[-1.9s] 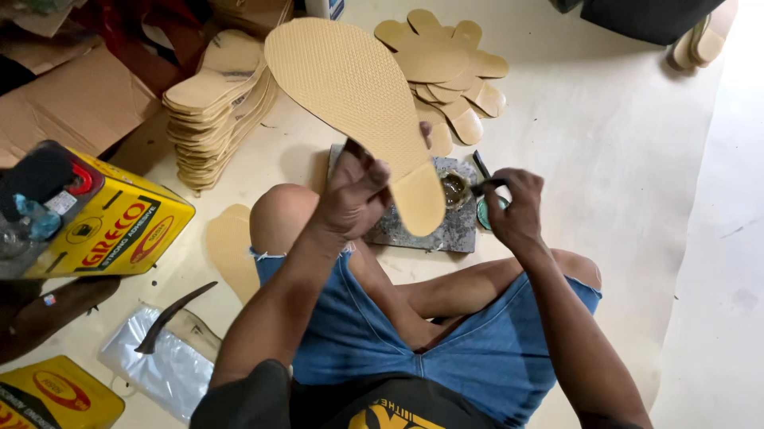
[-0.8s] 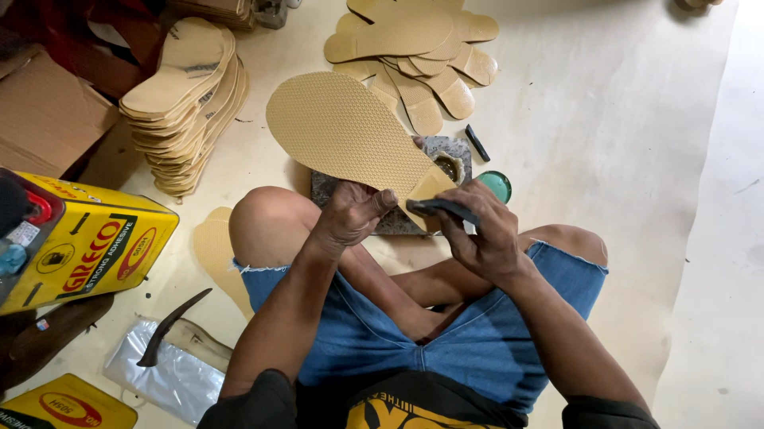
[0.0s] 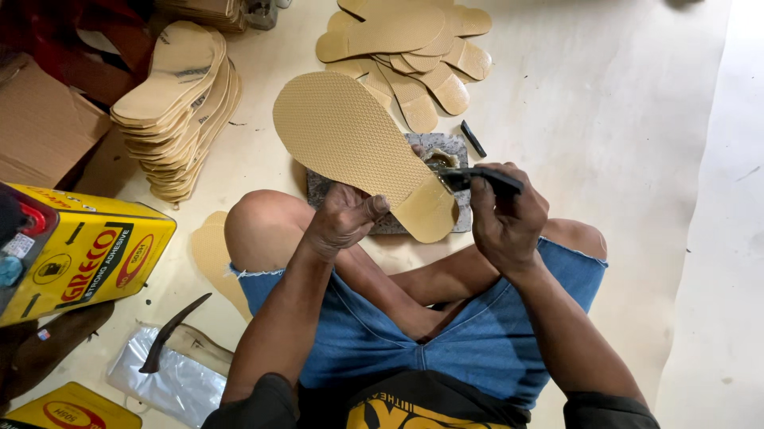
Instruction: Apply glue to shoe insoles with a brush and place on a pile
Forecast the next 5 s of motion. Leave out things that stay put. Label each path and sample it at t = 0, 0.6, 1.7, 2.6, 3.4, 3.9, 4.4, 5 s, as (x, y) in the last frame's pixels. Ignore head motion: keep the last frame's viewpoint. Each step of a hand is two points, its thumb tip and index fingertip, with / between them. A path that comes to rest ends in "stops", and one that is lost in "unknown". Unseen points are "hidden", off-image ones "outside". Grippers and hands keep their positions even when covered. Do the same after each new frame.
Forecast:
tan textured insole: (361, 145) (360, 147) (356, 148) (351, 141) (355, 141) (380, 156) (372, 147) (359, 136)
black glue brush: (480, 179) (470, 184) (451, 201) (453, 220) (455, 195) (449, 211) (441, 195) (463, 177)
left hand: (395, 197)/(399, 149) (396, 200)/(401, 153) (404, 198)/(407, 162) (396, 184)/(399, 154) (386, 177)/(396, 159) (368, 172)/(400, 150) (357, 164)/(393, 138) (350, 160)/(371, 125)
right hand: (475, 179)/(471, 172) (471, 182)/(468, 175) (444, 203)/(440, 193) (458, 206)/(454, 202) (455, 201)/(444, 198) (451, 207)/(444, 197) (441, 200)/(434, 190) (466, 184)/(459, 181)

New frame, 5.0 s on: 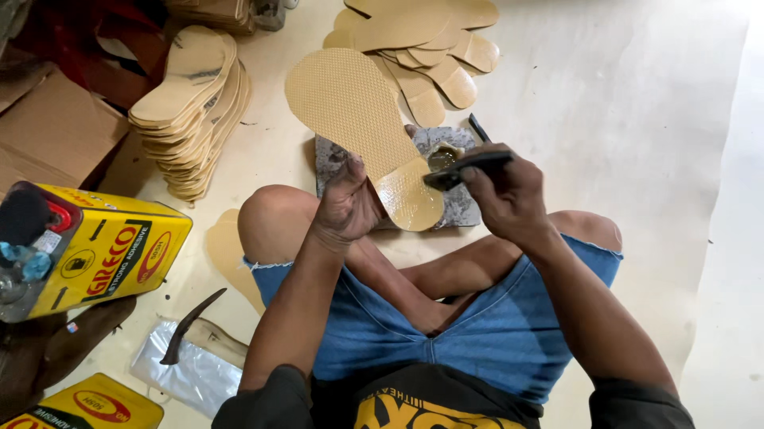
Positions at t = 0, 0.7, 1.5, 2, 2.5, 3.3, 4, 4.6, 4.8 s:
tan textured insole: (364, 131) (342, 126) (345, 137) (322, 120) (351, 130) (343, 136) (360, 136) (377, 142) (368, 137)
black glue brush: (467, 167) (483, 175) (469, 172) (469, 167) (488, 162) (435, 194) (440, 248) (450, 201) (455, 216)
left hand: (356, 155)/(376, 120) (362, 146)/(385, 143) (366, 145)/(387, 155) (345, 142)/(348, 116) (382, 161)/(384, 131) (397, 160)/(397, 176) (363, 149)/(382, 141) (360, 154)/(391, 137) (351, 149)/(383, 128)
right hand: (469, 174)/(462, 171) (471, 181)/(466, 177) (470, 166)/(464, 174) (465, 161)/(467, 163) (487, 163)/(476, 159) (436, 193)/(426, 183) (448, 238)/(420, 232) (445, 217)/(433, 203) (447, 221)/(437, 207)

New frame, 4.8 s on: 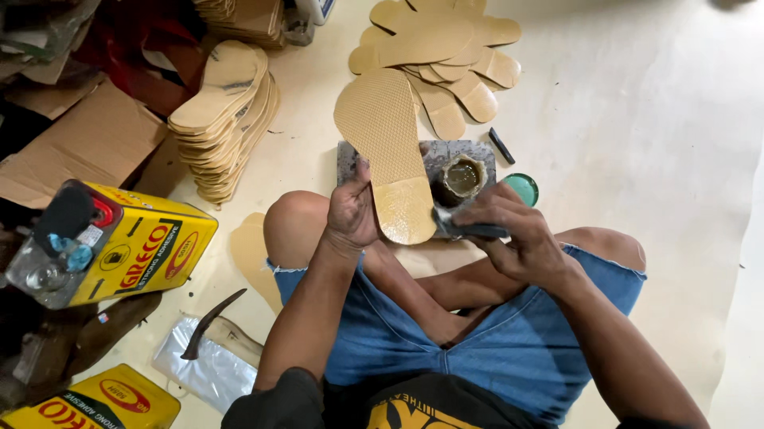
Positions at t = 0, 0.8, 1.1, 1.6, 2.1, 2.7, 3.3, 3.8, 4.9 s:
tan textured insole: (387, 149) (363, 137) (382, 143) (400, 149) (361, 138) (402, 43) (406, 59) stops
tan textured insole: (251, 256) (251, 256) (251, 256) (251, 256) (251, 256) (251, 256) (251, 256) hidden (227, 294)
black glue brush: (470, 228) (466, 208) (470, 208) (479, 183) (575, 184) (535, 173) (530, 170) (539, 170) (487, 175)
left hand: (370, 160)/(402, 140) (366, 153)/(381, 135) (378, 165)/(393, 143) (394, 167)/(415, 158) (361, 135)/(350, 114) (386, 47)/(389, 23) (366, 25)/(360, 5) (255, 172)/(244, 159) (222, 296)/(207, 282)
right hand: (462, 232)/(453, 218) (467, 210)/(462, 202) (482, 194)/(477, 190) (485, 178)/(484, 189) (572, 180)/(570, 187) (537, 169)/(535, 174) (531, 167)/(526, 179) (537, 170)/(537, 166) (489, 178)/(492, 168)

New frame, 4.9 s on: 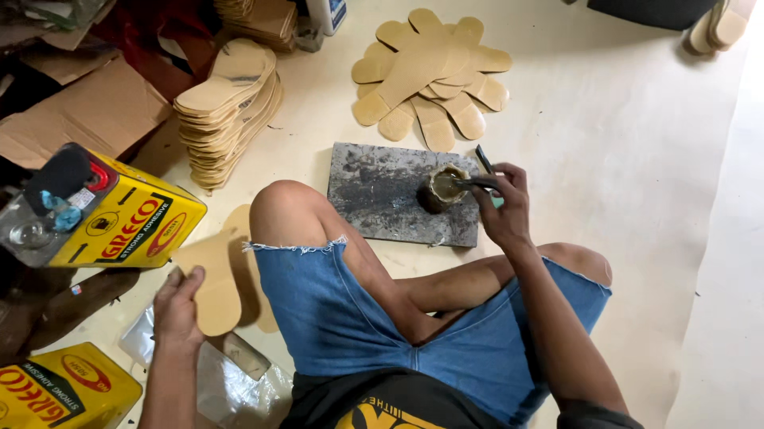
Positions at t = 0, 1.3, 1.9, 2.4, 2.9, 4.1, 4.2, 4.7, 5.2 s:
tan textured insole: (212, 276) (354, 150) (365, 153) (365, 156) (366, 159) (367, 161) (364, 161) (367, 161) (367, 155)
black glue brush: (474, 182) (475, 190) (455, 190) (442, 207) (457, 206) (455, 196) (438, 211) (420, 226) (477, 195)
left hand: (209, 272)/(195, 259) (393, 180)/(394, 145) (403, 182)/(405, 168) (401, 194)/(411, 173) (395, 199)/(401, 168) (401, 203)/(409, 175) (402, 203)/(409, 176) (404, 201)/(409, 175) (392, 184)/(400, 163)
right hand: (476, 186)/(479, 177) (471, 192)/(465, 191) (445, 199)/(447, 193) (444, 202)/(445, 198) (458, 203)/(458, 200) (447, 201)/(446, 194) (439, 206)/(439, 198) (423, 216)/(421, 210) (466, 203)/(461, 199)

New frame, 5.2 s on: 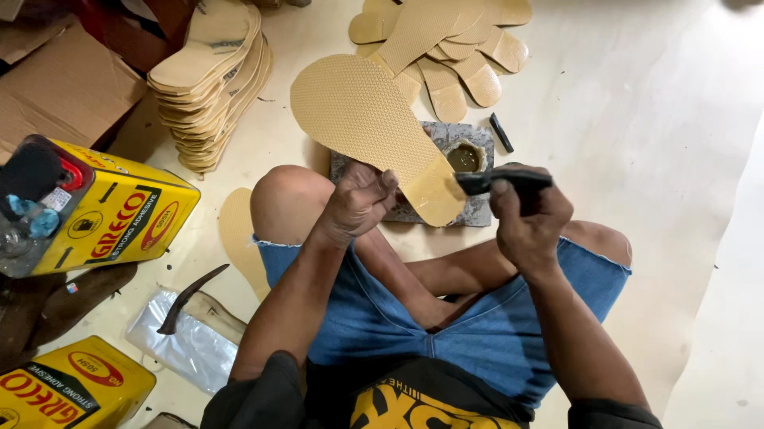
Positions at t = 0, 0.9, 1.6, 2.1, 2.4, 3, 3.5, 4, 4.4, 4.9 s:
tan textured insole: (372, 131) (366, 129) (386, 142) (387, 144) (377, 134) (375, 129) (372, 126) (357, 120) stops
black glue brush: (503, 180) (461, 185) (486, 185) (458, 182) (462, 205) (473, 194) (469, 168) (459, 201) (464, 182) (479, 166)
left hand: (404, 168)/(412, 144) (405, 168)/(408, 176) (382, 164)/(402, 136) (374, 164)/(403, 130) (363, 152)/(392, 122) (361, 142)/(391, 115) (366, 144)/(380, 115) (378, 138)/(393, 155) (387, 140)/(401, 153) (383, 142)/(394, 160)
right hand: (490, 189)/(484, 184) (462, 183)/(460, 178) (480, 187)/(475, 182) (460, 183)/(451, 175) (463, 208)/(460, 199) (460, 196)/(452, 191) (468, 167)/(466, 171) (464, 185)/(465, 183) (455, 175)/(450, 167) (480, 166)/(475, 169)

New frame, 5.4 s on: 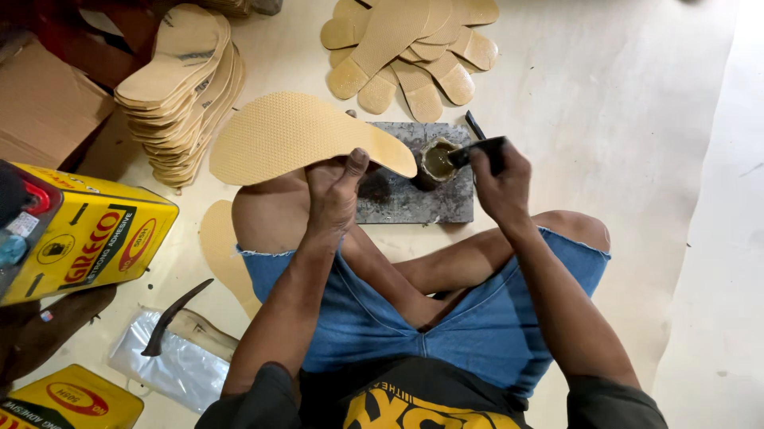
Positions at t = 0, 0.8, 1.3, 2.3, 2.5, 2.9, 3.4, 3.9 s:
tan textured insole: (310, 137) (344, 127) (346, 129) (349, 128) (341, 123) (341, 122) (349, 131) (393, 28)
black glue brush: (475, 150) (485, 169) (425, 212) (457, 201) (435, 219) (437, 176) (465, 151) (505, 155)
left hand: (362, 146)/(352, 121) (357, 147)/(367, 125) (374, 153)/(389, 153) (342, 150)/(363, 122) (342, 145)/(353, 125) (358, 144)/(362, 146) (352, 159)/(364, 140) (384, 57)/(380, 22)
right hand: (474, 149)/(474, 156) (473, 170)/(469, 179) (432, 209)/(416, 202) (443, 209)/(440, 197) (437, 211)/(435, 203) (437, 176)/(436, 173) (464, 151)/(466, 153) (506, 155)/(511, 152)

